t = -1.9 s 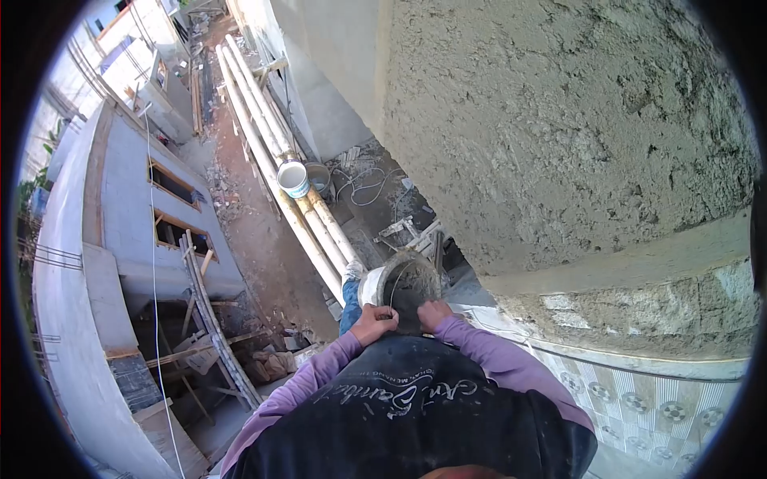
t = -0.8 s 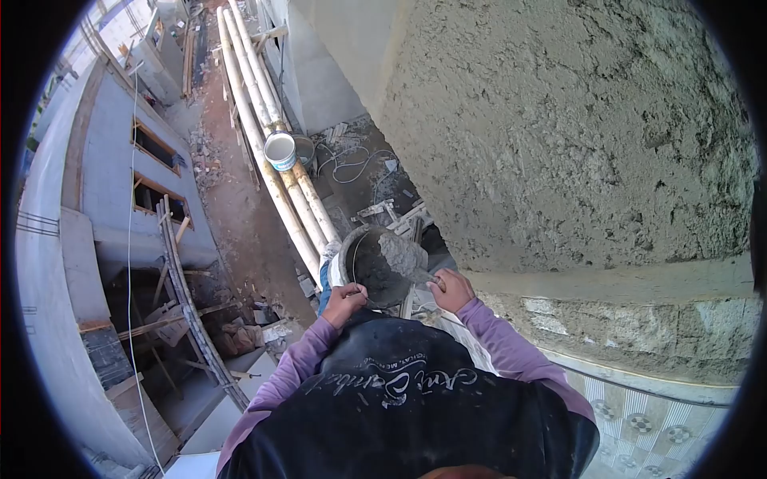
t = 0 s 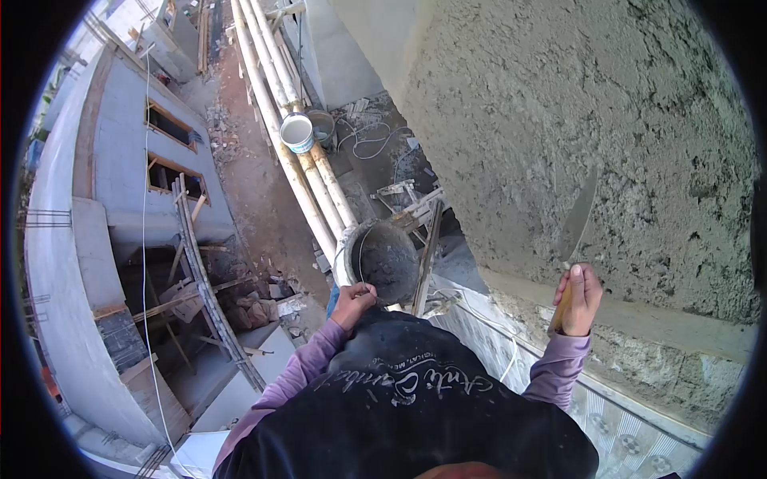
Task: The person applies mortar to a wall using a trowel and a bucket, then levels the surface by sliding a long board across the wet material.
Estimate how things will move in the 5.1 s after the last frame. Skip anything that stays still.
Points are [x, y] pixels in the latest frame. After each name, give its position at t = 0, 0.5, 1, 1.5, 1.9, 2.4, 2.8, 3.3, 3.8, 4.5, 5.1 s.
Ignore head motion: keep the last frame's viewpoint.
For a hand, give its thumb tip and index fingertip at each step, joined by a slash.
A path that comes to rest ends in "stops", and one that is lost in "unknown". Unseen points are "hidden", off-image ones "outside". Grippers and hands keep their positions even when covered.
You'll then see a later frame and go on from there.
mortar bucket with wire handle: [379, 262] [429, 272] [436, 255] [415, 181] [386, 92] [393, 87] [389, 69] [375, 60] [382, 60] [345, 40] [329, 19]
pointed trowel with wooden handle: [574, 239] [464, 296] [439, 277] [409, 217] [386, 147] [378, 140] [385, 119] [364, 92] [375, 97] [684, 351] [382, 66]
left hand: [373, 303]/[375, 301] [422, 278]/[410, 274] [422, 232]/[422, 230] [397, 151]/[395, 148] [377, 79]/[375, 74] [382, 68]/[380, 63] [373, 50]/[371, 44] [379, 39]/[374, 33] [390, 33]/[373, 34] [345, 7]/[339, 15] outside
right hand: [579, 265]/[567, 274] [470, 321]/[473, 316] [442, 301]/[445, 294] [421, 238]/[425, 232] [388, 182]/[396, 181] [371, 153]/[373, 163] [377, 130]/[378, 141] [349, 103]/[352, 109] [355, 105]/[357, 116] [634, 252]/[650, 281] [373, 79]/[384, 82]

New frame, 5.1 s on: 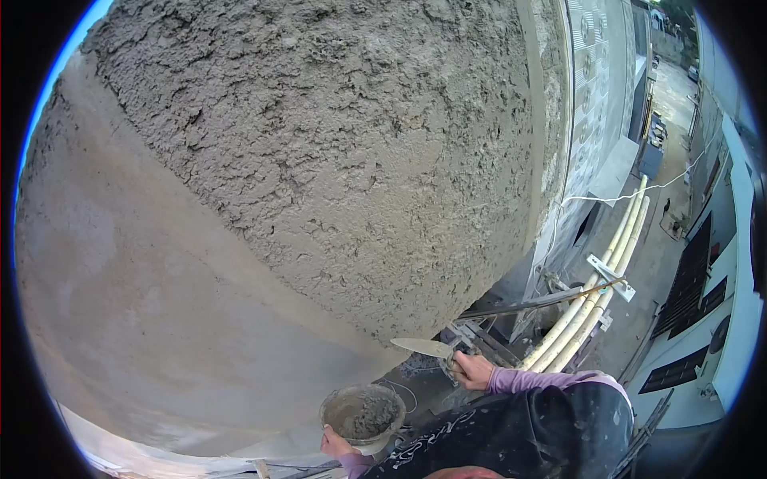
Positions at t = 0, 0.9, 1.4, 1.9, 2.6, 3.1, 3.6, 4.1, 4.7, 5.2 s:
mortar bucket with wire handle: [363, 416] [390, 380] [381, 382] [395, 379] [385, 409] [372, 413] [397, 387] [394, 382] [401, 381] [405, 377]
pointed trowel with wooden handle: [434, 351] [414, 388] [409, 399] [417, 385] [589, 200] [527, 148] [413, 365] [417, 399] [418, 392] [423, 385]
left hand: [324, 424]/[334, 421] [361, 374]/[362, 390] [358, 381]/[360, 396] [365, 377]/[371, 392] [345, 409]/[351, 412] [334, 419]/[340, 421] [368, 380]/[364, 398] [369, 373]/[365, 392] [372, 379]/[369, 397] [370, 372]/[371, 390]
right hand: [450, 354]/[449, 346] [447, 401]/[448, 396] [420, 401]/[424, 408] [428, 397]/[436, 402] [586, 220]/[576, 213] [505, 179]/[514, 175] [428, 388]/[429, 381] [440, 407]/[440, 400] [425, 400]/[432, 410] [432, 397]/[441, 403]

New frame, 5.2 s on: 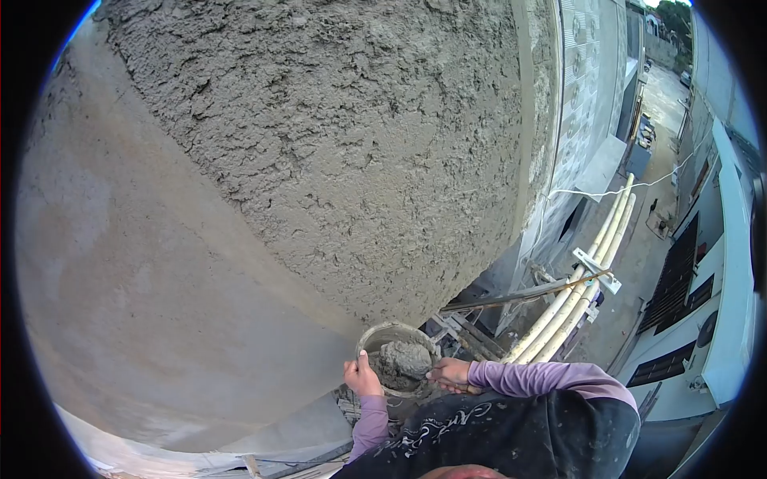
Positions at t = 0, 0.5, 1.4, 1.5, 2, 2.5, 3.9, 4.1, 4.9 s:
mortar bucket with wire handle: [398, 358] [370, 373] [349, 421] [352, 416] [347, 390] [348, 404] [428, 350] [455, 336] [481, 383]
pointed trowel with wooden handle: [417, 365] [413, 308] [391, 290] [431, 350] [387, 383] [400, 358] [450, 343] [461, 328] [454, 339]
left hand: [362, 353]/[364, 372] [330, 374]/[340, 386] [317, 421]/[329, 430] [325, 423]/[338, 434] [336, 386]/[340, 406] [348, 392]/[357, 407] [419, 368]/[436, 380] [441, 357]/[458, 368] [476, 420]/[497, 416]
right hand: [427, 378]/[435, 384] [431, 319]/[415, 328] [408, 280]/[406, 263] [455, 369]/[449, 348] [403, 387]/[403, 380] [412, 358]/[408, 355] [460, 333]/[459, 327] [477, 314]/[476, 308] [472, 317]/[462, 311]

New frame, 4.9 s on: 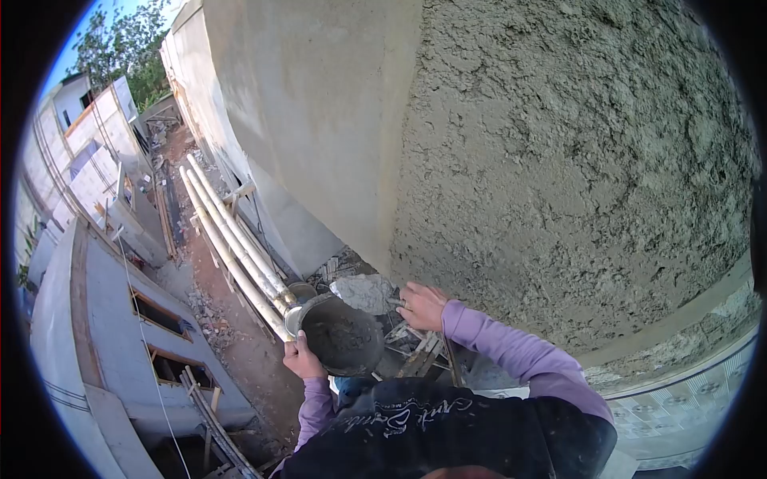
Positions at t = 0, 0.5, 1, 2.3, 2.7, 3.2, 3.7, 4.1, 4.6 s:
mortar bucket with wire handle: [338, 335] [293, 383] [343, 338] [342, 344] [346, 334] [353, 319] [369, 335] [377, 339] [337, 359]
pointed trowel with wooden handle: [375, 296] [416, 120] [475, 302] [394, 332] [421, 350] [385, 344] [390, 341] [398, 330] [351, 280]
left hand: [300, 332]/[303, 353] [267, 378]/[277, 392] [308, 333]/[310, 350] [344, 327]/[336, 348] [359, 322]/[351, 340] [356, 319]/[343, 337] [348, 322]/[340, 340] [348, 326]/[341, 346] [302, 353]/[307, 369]
right hand: [400, 310]/[407, 300] [456, 127]/[459, 152] [487, 326]/[493, 319] [398, 343]/[400, 337] [411, 347]/[416, 347] [396, 351]/[400, 348] [409, 353]/[413, 349] [417, 345]/[426, 342] [398, 295]/[406, 277]

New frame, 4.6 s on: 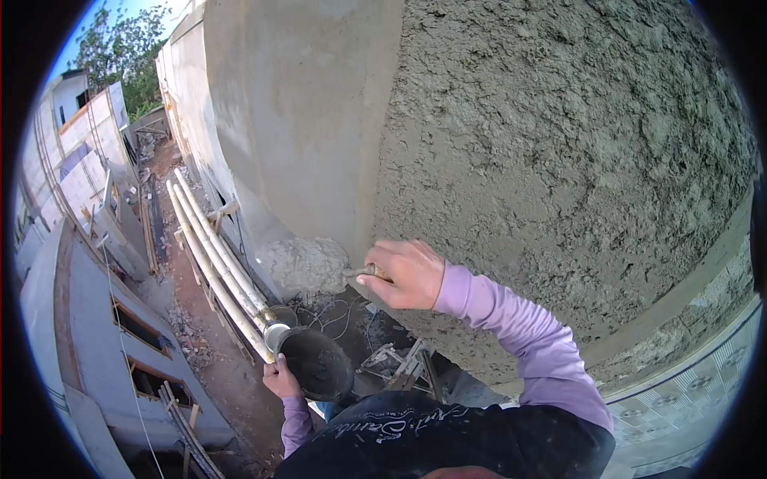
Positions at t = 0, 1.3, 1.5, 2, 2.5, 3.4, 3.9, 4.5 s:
mortar bucket with wire handle: [314, 363] [375, 343] [370, 326] [367, 324] [358, 345] [313, 356] [376, 345] [375, 338]
pointed trowel with wooden handle: [326, 268] [403, 354] [381, 354] [375, 362] [380, 339] [612, 249] [384, 340] [400, 353]
left hand: [280, 355]/[284, 372] [369, 318]/[353, 332] [366, 310]/[352, 326] [363, 320]/[349, 335] [320, 333]/[317, 353] [280, 346]/[282, 367] [368, 321]/[353, 335] [361, 315]/[341, 329]
right hand: [367, 282]/[375, 268] [418, 367]/[415, 358] [395, 375]/[398, 366] [371, 366]/[376, 372] [395, 357]/[404, 350] [601, 274]/[585, 281] [388, 358]/[394, 352] [417, 366]/[416, 360]

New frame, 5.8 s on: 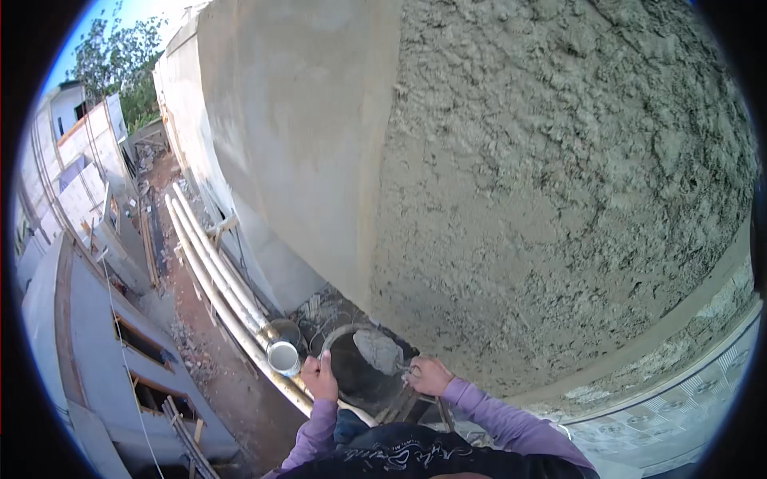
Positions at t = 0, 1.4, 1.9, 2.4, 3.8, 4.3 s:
mortar bucket with wire handle: [361, 364] [349, 354] [323, 394] [295, 382] [298, 376] [321, 390]
pointed trowel with wooden handle: [387, 357] [535, 119] [616, 126] [692, 155] [598, 142] [707, 142]
left hand: [326, 353]/[321, 373] [318, 342]/[315, 360] [291, 374]/[293, 391] [265, 378]/[272, 388] [273, 382]/[277, 391] [293, 385]/[295, 392]
right hand: [404, 377]/[413, 368] [552, 140]/[548, 145] [636, 157]/[632, 166] [720, 175]/[726, 167] [624, 164]/[622, 179] [732, 165]/[734, 165]

